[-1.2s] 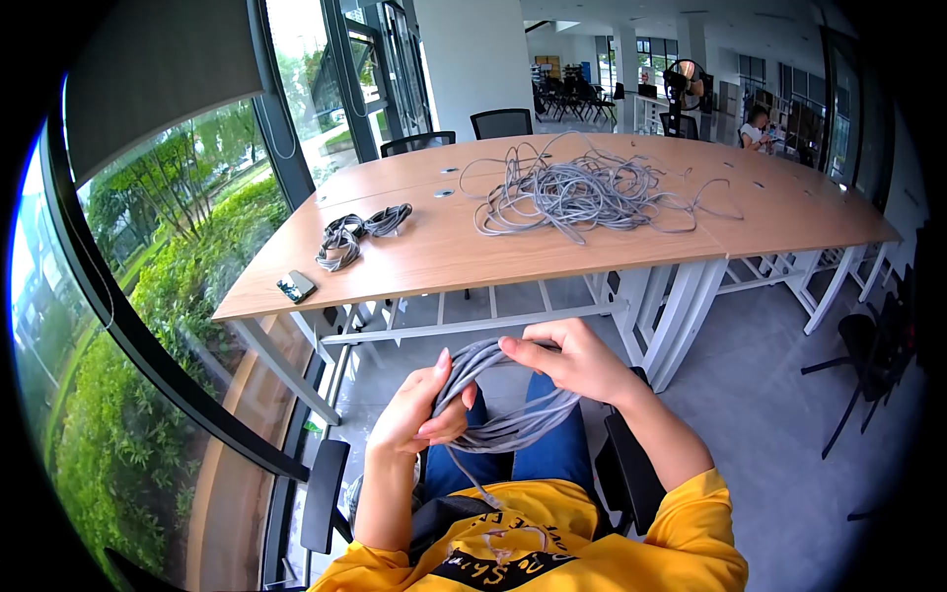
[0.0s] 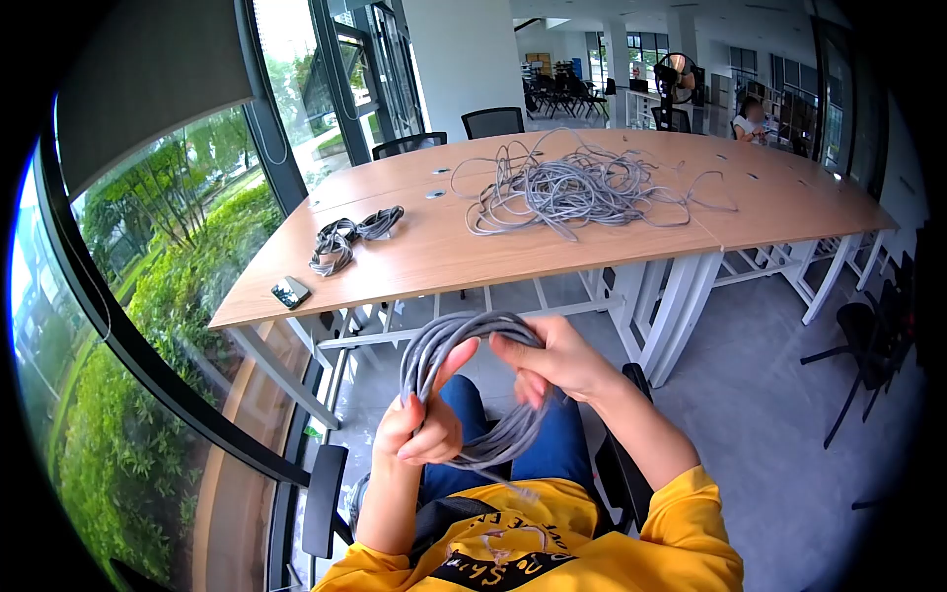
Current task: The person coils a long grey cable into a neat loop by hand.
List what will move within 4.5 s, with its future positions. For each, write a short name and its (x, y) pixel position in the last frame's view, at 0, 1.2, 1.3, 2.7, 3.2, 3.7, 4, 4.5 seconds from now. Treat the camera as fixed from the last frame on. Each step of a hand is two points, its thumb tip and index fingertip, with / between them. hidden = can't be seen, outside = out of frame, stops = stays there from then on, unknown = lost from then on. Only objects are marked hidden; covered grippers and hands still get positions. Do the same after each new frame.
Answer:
coiled grey cable: (476, 392) (438, 371) (426, 365) (380, 329) (356, 332) (361, 332) (412, 334) (431, 340)
left hand: (400, 391)/(467, 346) (357, 367)/(399, 310) (341, 361)/(378, 306) (399, 312)/(426, 337) (275, 334)/(291, 338) (365, 314)/(393, 336) (423, 313)/(441, 348) (448, 328)/(458, 364)
right hand: (495, 336)/(511, 365) (495, 335)/(494, 360) (501, 343)/(504, 356) (474, 372)/(472, 351) (518, 332)/(522, 335) (498, 374)/(497, 366) (490, 393)/(485, 384) (493, 380)/(517, 354)

